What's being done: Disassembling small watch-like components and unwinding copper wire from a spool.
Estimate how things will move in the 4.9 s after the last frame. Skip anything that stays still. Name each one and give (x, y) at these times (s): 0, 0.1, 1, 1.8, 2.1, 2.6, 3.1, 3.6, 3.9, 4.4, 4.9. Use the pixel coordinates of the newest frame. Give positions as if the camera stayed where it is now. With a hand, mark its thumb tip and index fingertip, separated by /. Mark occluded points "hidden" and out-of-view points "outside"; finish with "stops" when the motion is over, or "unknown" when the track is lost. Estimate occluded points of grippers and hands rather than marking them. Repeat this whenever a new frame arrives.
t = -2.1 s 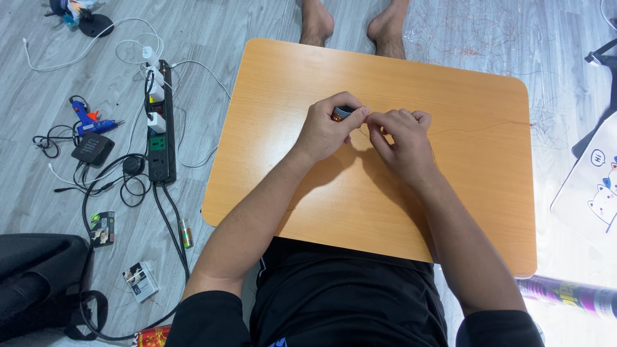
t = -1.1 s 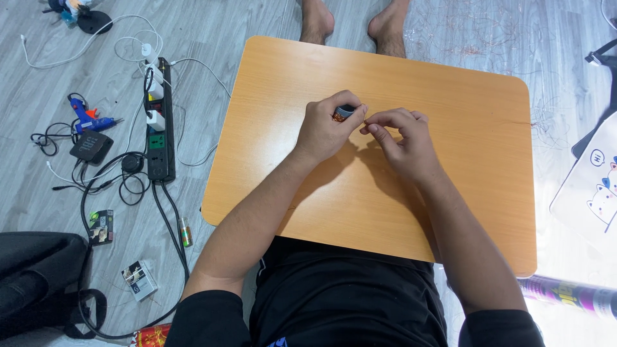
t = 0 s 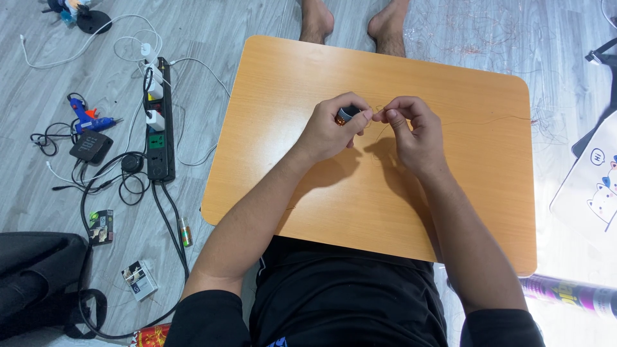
spool of copper wire: (343, 118) (343, 116) (341, 137) (351, 126) (349, 123) (351, 125) (342, 119) (346, 119) (343, 115) (338, 131) (340, 113)
left hand: (368, 113)/(372, 113) (365, 106)/(370, 112) (369, 101)/(377, 108) (371, 124)/(377, 122) (372, 122)/(376, 115) (372, 124)/(376, 122) (366, 110)/(370, 111) (370, 116)/(376, 115) (366, 109)/(369, 110) (359, 101)/(361, 102) (366, 103)/(368, 104)
right hand: (388, 110)/(386, 108) (392, 107)/(390, 106) (393, 105)/(390, 105) (385, 114)/(379, 111) (380, 119)/(381, 114) (401, 104)/(407, 101) (415, 110)/(407, 117) (382, 115)/(385, 118) (389, 110)/(388, 114) (395, 106)/(395, 108) (396, 113)/(398, 101)

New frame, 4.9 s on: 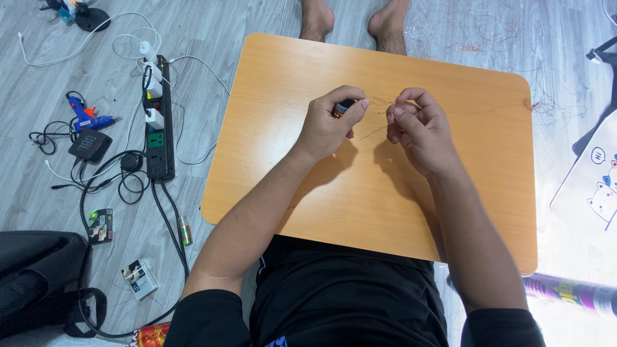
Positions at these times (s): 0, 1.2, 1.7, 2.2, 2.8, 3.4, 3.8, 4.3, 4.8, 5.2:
spool of copper wire: (340, 112) (338, 109) (346, 120) (350, 124) (346, 116) (345, 113) (352, 122) (353, 124) (342, 114) (342, 116)
left hand: (366, 102)/(368, 103) (361, 97)/(365, 98) (371, 109)/(374, 106) (372, 113)/(377, 110) (369, 104)/(370, 107) (372, 103)/(368, 101) (373, 116)/(372, 112) (380, 123)/(370, 123) (368, 112)/(363, 110) (368, 112)/(363, 108)
right hand: (397, 111)/(398, 99) (395, 109)/(395, 96) (389, 111)/(392, 106) (390, 111)/(383, 106) (392, 117)/(376, 124) (376, 120)/(370, 116) (391, 113)/(381, 108) (408, 113)/(410, 103) (406, 107)/(404, 100) (396, 110)/(397, 102)

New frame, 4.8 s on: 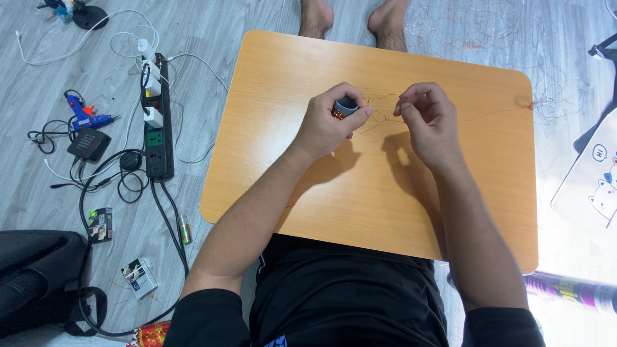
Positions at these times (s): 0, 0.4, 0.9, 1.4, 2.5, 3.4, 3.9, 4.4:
left hand: (368, 110)/(362, 107) (367, 110)/(362, 106) (367, 103)/(360, 101) (364, 100)/(362, 91) (365, 120)/(358, 98) (360, 108)/(355, 95) (364, 112)/(358, 101) (371, 116)/(362, 106)
right hand: (406, 104)/(404, 97) (396, 108)/(397, 99) (394, 112)/(386, 111) (381, 122)/(388, 100) (378, 122)/(377, 117) (391, 114)/(388, 115) (389, 113)/(389, 112) (403, 110)/(397, 102)

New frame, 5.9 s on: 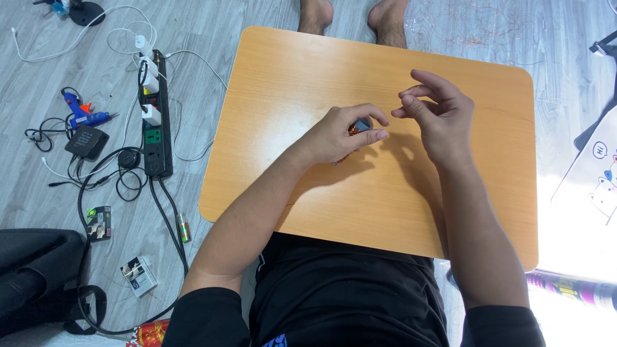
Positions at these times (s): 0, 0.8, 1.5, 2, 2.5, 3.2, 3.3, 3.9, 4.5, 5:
spool of copper wire: (355, 130) (342, 122) (333, 88) (336, 65) (335, 82) (343, 76) (342, 77) (353, 113) (355, 103) (340, 95)
left hand: (384, 133)/(387, 125) (356, 94)/(361, 91) (311, 55)/(343, 78) (341, 83)/(338, 52) (354, 88)/(338, 60) (346, 77)/(330, 67) (345, 76)/(333, 70) (365, 104)/(366, 104) (362, 97)/(346, 87) (366, 105)/(359, 97)
right hand: (406, 98)/(416, 73) (413, 87)/(411, 85) (418, 90)/(419, 96) (413, 96)/(411, 101) (376, 130)/(358, 121) (373, 135)/(356, 124) (371, 134)/(351, 124) (392, 119)/(381, 113) (384, 122)/(383, 105) (379, 126)/(381, 110)

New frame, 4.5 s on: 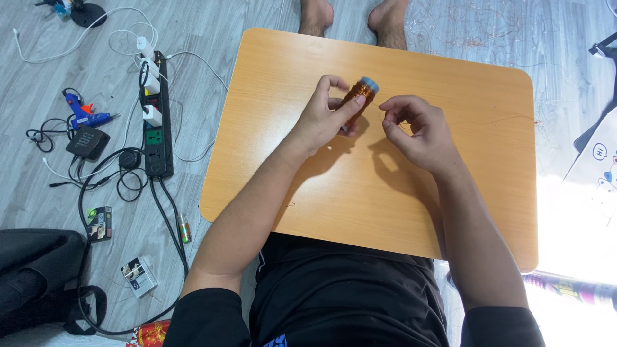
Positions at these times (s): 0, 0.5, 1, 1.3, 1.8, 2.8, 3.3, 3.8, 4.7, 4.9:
spool of copper wire: (356, 104) (341, 96) (349, 103) (349, 104) (353, 111) (358, 113) (358, 112) (360, 117) (356, 113) (356, 112)
left hand: (363, 97)/(346, 88) (367, 106)/(360, 98) (372, 119)/(366, 97) (374, 122)/(368, 107) (371, 123)/(373, 115) (376, 134)/(378, 121) (372, 129)/(372, 118) (376, 132)/(375, 126) (372, 121)/(374, 115) (371, 122)/(376, 115)
right hand: (385, 123)/(384, 106) (380, 127)/(382, 111) (387, 115)/(389, 102) (389, 114)/(392, 100) (395, 113)/(390, 108) (381, 134)/(377, 127) (392, 124)/(391, 119) (418, 108)/(416, 106) (439, 79)/(434, 83) (422, 89)/(420, 89)

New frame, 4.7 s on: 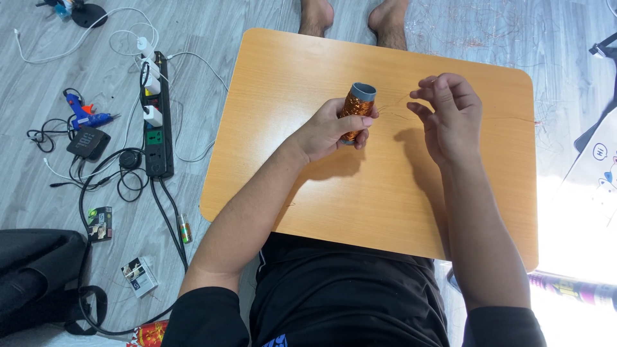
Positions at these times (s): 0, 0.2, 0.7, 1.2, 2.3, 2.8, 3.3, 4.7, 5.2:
left hand: (373, 121)/(375, 115) (372, 123)/(377, 116) (379, 131)/(384, 123) (364, 109)/(374, 103) (382, 127)/(385, 122) (370, 111)/(378, 106) (369, 112)/(374, 107) (369, 108)/(372, 101) (375, 116)/(376, 110)
right hand: (440, 79)/(435, 83) (423, 90)/(421, 89) (432, 91)/(426, 82) (404, 107)/(408, 90) (395, 104)/(398, 107) (397, 117)/(384, 107) (384, 112)/(377, 99) (413, 91)/(415, 112) (448, 99)/(451, 117)

